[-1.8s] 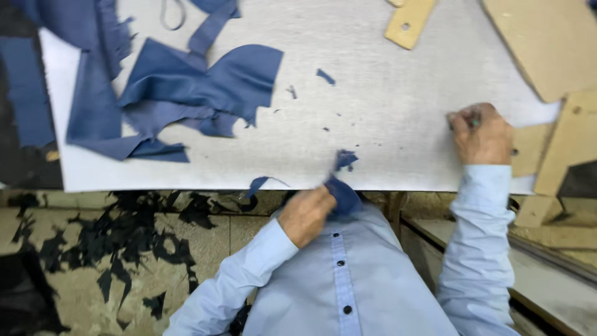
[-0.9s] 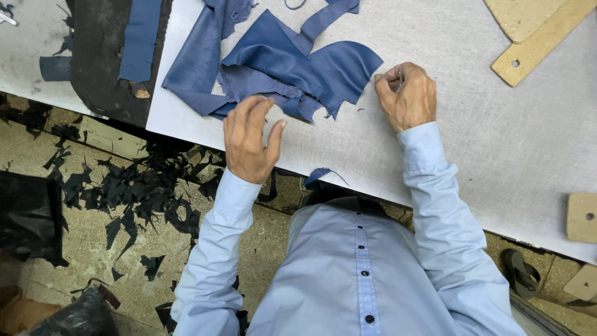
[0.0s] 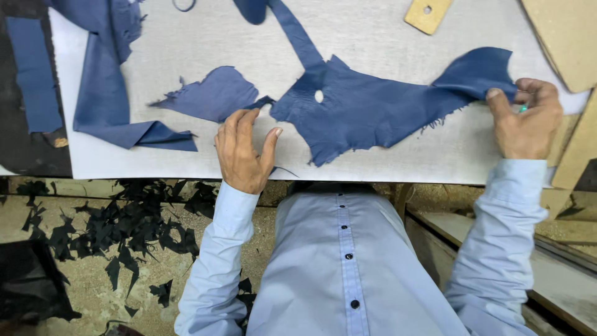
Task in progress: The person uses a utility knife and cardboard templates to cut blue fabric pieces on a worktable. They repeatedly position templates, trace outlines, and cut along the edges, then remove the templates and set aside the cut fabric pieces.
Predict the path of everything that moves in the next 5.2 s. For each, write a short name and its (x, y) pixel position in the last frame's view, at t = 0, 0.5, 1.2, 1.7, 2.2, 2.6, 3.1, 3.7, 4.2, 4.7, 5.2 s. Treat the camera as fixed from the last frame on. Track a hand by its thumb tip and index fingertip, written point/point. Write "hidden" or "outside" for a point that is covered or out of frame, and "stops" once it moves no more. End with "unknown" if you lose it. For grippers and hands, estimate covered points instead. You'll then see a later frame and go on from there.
teal utility knife: (522, 108) (535, 102) (441, 146) (479, 100) (505, 49) (556, 79) (558, 206) outside (596, 222) (592, 178) (562, 157)
large blue fabric piece with hole and tail: (359, 107) (382, 104) (370, 100) (390, 94) (388, 93) (392, 81) (392, 99) stops
narrow cardboard strip template: (576, 149) (576, 149) (576, 149) (576, 149) (576, 149) (576, 149) (576, 149) (594, 154) outside (575, 113) (552, 103)
left hand: (279, 129)/(256, 109) (367, 157)/(353, 103) (384, 139)/(398, 102) (449, 184)/(462, 106) (443, 169)/(453, 101) (467, 137)/(479, 71) (471, 163)/(488, 89) (383, 160)/(365, 96) (440, 167)/(414, 96) (487, 137)/(491, 58) (469, 135)/(468, 70)
right hand: (501, 101)/(518, 90) (509, 77)/(519, 80) (378, 157)/(373, 148) (482, 105)/(485, 85) (477, 53)/(500, 50) (547, 54)/(558, 49) (550, 179)/(578, 178) (564, 188)/(591, 190) outside (555, 164)/(596, 156) (533, 141)/(561, 136)

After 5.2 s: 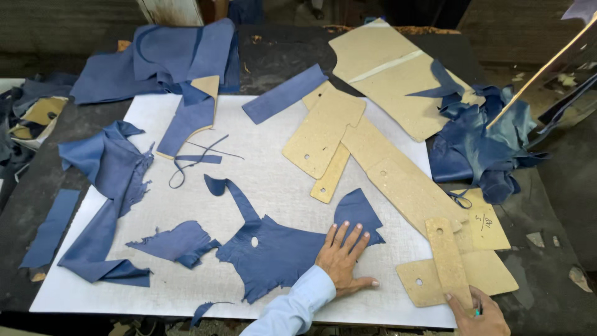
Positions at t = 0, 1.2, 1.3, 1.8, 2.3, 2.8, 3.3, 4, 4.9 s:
teal utility knife: (477, 311) (460, 319) (457, 300) (445, 290) (453, 290) (440, 295) (387, 269) (408, 263) (390, 257)
narrow cardboard strip template: (449, 261) (436, 248) (428, 242) (423, 241) (423, 244) (415, 241) (406, 230) stops
narrow yellow cardboard strip template: (332, 175) (332, 175) (332, 175) (334, 171) (315, 221) (329, 255) (330, 255) (333, 255) (340, 252)
left hand: (376, 286)/(364, 235) (331, 261)/(318, 237) (334, 223)/(316, 201) (325, 201)/(301, 189) (302, 255)/(282, 239) (314, 298)/(289, 272) (308, 301)/(295, 282) (305, 302)/(297, 289) (318, 302)/(312, 292)
right hand: (447, 295)/(469, 291) (449, 288)/(454, 285) (438, 278)/(447, 275) (423, 277)/(432, 266) (429, 276)/(440, 270) (420, 283)/(430, 271) (381, 262)/(372, 244) (396, 255)/(395, 242) (380, 260)/(377, 231)

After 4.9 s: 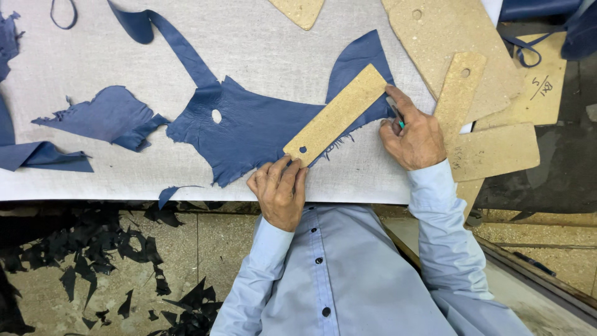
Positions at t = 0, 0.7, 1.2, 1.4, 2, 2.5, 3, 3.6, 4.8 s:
teal utility knife: (400, 121) (402, 122) (405, 121) (425, 122) (367, 139) (482, 38) (383, 69) (416, 96) (456, 21)
narrow yellow cardboard strip template: (336, 116) (340, 113) (341, 113) (340, 115) (353, 105) (351, 108) (351, 103) (340, 110) (343, 120)
left hand: (305, 170)/(298, 161) (307, 170)/(301, 162) (307, 169)/(302, 161) (297, 168)/(290, 153) (325, 143)/(368, 90) (318, 140)/(367, 92) (321, 140)/(369, 89) (348, 138)/(346, 100) (386, 195)/(339, 144)
right hand: (386, 124)/(390, 86) (387, 123)/(392, 87) (390, 130)/(410, 93) (428, 136)/(427, 109) (329, 172)/(313, 167) (429, 76)/(410, 71) (387, 76)/(385, 66) (398, 96)/(398, 89) (406, 57)/(383, 52)

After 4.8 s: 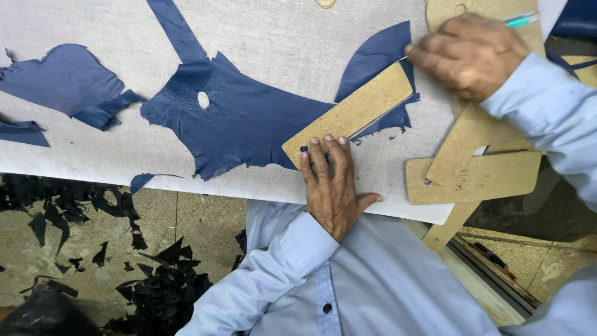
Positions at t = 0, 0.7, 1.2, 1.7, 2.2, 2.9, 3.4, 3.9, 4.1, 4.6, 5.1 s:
teal utility knife: (504, 25) hidden hidden (403, 186) (425, 93) hidden hidden hidden hidden (334, 164) (313, 170)
narrow yellow cardboard strip template: (349, 115) (359, 109) (359, 111) (378, 174) (354, 191) stops
rectangular yellow template with handwriting: (558, 112) (558, 112) (558, 112) (558, 112) (558, 112) (558, 112) (566, 88) (445, 98) (393, 103) (251, 115) (243, 122)
blue fabric strip: hidden hidden hidden (350, 112) (346, 108) (352, 180) outside outside outside stops
left hand: (380, 199)/(340, 140) (339, 110)/(385, 86) (330, 136)/(382, 89) (363, 186)/(371, 162) (287, 150)/(245, 103) (318, 182)/(307, 125) outside outside outside (206, 169)/(189, 154) (219, 172)/(200, 155)
right hand: (434, 57)/(410, 46) (295, 170)/(290, 155) (307, 180)/(298, 162) (383, 175)/(397, 157) (388, 95)/(419, 83) (351, 178)/(368, 176) (550, 118)/(586, 118) unknown

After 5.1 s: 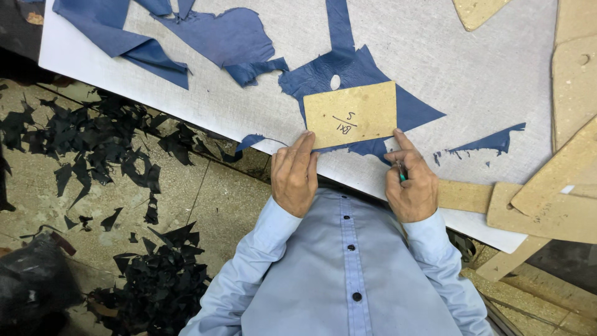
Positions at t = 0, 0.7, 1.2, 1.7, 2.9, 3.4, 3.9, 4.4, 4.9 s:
teal utility knife: (402, 173) (399, 175) (467, 156) (316, 155) (404, 156) (319, 98) (467, 82) (339, 152) (372, 178)
rectangular yellow template with handwriting: (351, 115) (350, 116) (351, 116) (357, 117) (361, 116) (347, 123) (353, 116) (358, 119) (370, 126)
left hand: (314, 154)/(310, 133) (312, 154)/(308, 136) (293, 140)/(292, 122) (346, 119)/(382, 99) (332, 133)/(379, 96) (373, 201)/(368, 142) (376, 207)/(372, 132) (360, 101)/(396, 87) (409, 100)/(394, 69)
right hand: (397, 167)/(393, 158) (397, 169)/(395, 164) (462, 166)/(467, 142) (337, 163)/(322, 148) (406, 166)/(407, 153) (338, 104)/(330, 90) (428, 87)/(413, 73) (338, 155)/(342, 139) (315, 148)/(314, 137)

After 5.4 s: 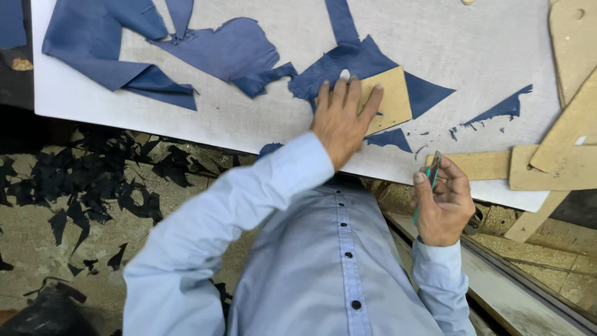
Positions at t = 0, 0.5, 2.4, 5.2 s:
teal utility knife: (429, 182) (419, 172) hidden hidden
rectangular yellow template with handwriting: (373, 105) (395, 162) (403, 107) (403, 107)
blue fabric rectangle: hidden (371, 100) outside outside
left hand: (364, 133)/(386, 84) (362, 131)/(366, 99) outside unknown
right hand: (418, 174)/(437, 157) (393, 174)/(419, 137) unknown

